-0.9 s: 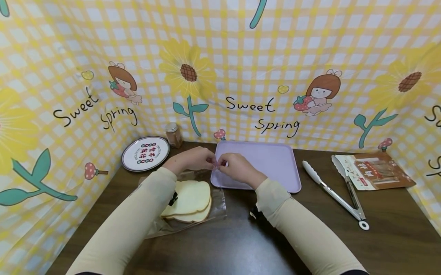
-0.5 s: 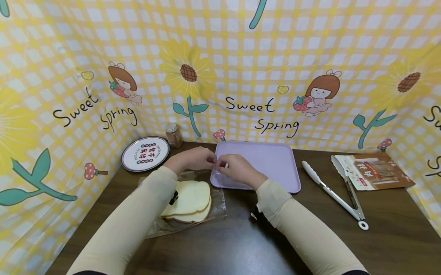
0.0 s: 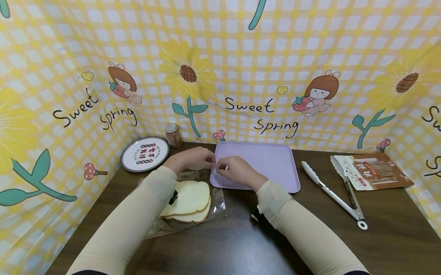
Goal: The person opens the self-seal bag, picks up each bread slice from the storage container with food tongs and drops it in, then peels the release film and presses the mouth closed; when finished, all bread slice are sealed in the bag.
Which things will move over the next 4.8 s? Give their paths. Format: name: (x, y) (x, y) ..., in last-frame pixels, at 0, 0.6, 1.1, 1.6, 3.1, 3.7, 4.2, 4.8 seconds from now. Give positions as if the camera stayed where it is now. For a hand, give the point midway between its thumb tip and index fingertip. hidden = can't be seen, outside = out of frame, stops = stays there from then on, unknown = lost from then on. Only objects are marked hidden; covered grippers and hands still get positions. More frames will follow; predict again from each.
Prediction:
thin clear release film strip: (217, 180) (217, 177) (217, 180) (219, 189) (227, 197) (228, 199) (227, 201) (229, 213)
right hand: (210, 171) (213, 176) (213, 183) (213, 190) (230, 203) (230, 207) (231, 207) (232, 221)

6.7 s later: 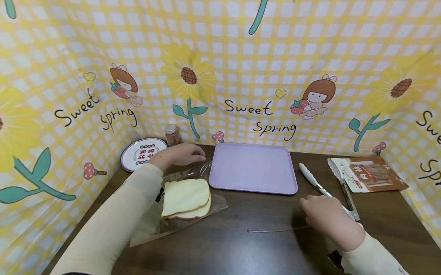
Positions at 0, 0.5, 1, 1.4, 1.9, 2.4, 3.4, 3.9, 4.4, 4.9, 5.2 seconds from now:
clear self-seal bag with bread slices: (185, 198) (185, 197) (186, 198) (186, 198) (186, 198) (190, 194) (225, 162) (220, 189) (216, 193) (219, 192) (220, 191)
thin clear release film strip: (261, 246) (270, 238) (278, 231) stops
left hand: (198, 158) (197, 165) (198, 166) (198, 166) (198, 166) (193, 159) (177, 119) (172, 157) (167, 157) (172, 161) (173, 158)

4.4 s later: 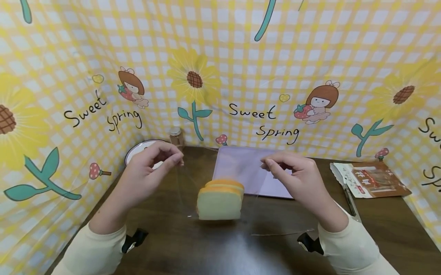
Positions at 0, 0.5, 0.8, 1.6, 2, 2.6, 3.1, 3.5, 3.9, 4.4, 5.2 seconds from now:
left hand: (173, 158) (178, 162) (179, 159) (180, 162) (180, 162) (181, 165) (184, 166) (184, 166) (184, 164) (183, 168) (184, 175)
right hand: (257, 164) (255, 164) (254, 161) (259, 166) (261, 170) (264, 171) (257, 173) (255, 172) (254, 168) (256, 175) (240, 182)

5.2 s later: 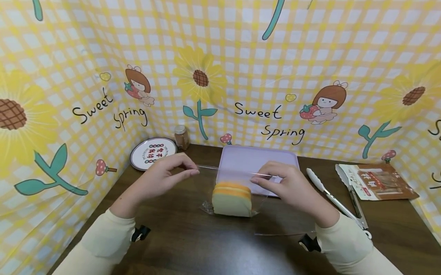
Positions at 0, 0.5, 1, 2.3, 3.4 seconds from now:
clear self-seal bag with bread slices: (232, 195) (233, 198) (234, 201) (191, 222) (185, 194)
left hand: (189, 173) (193, 177) (196, 180) (146, 178) (158, 160)
right hand: (246, 181) (238, 178) (215, 181) (223, 190) (205, 162)

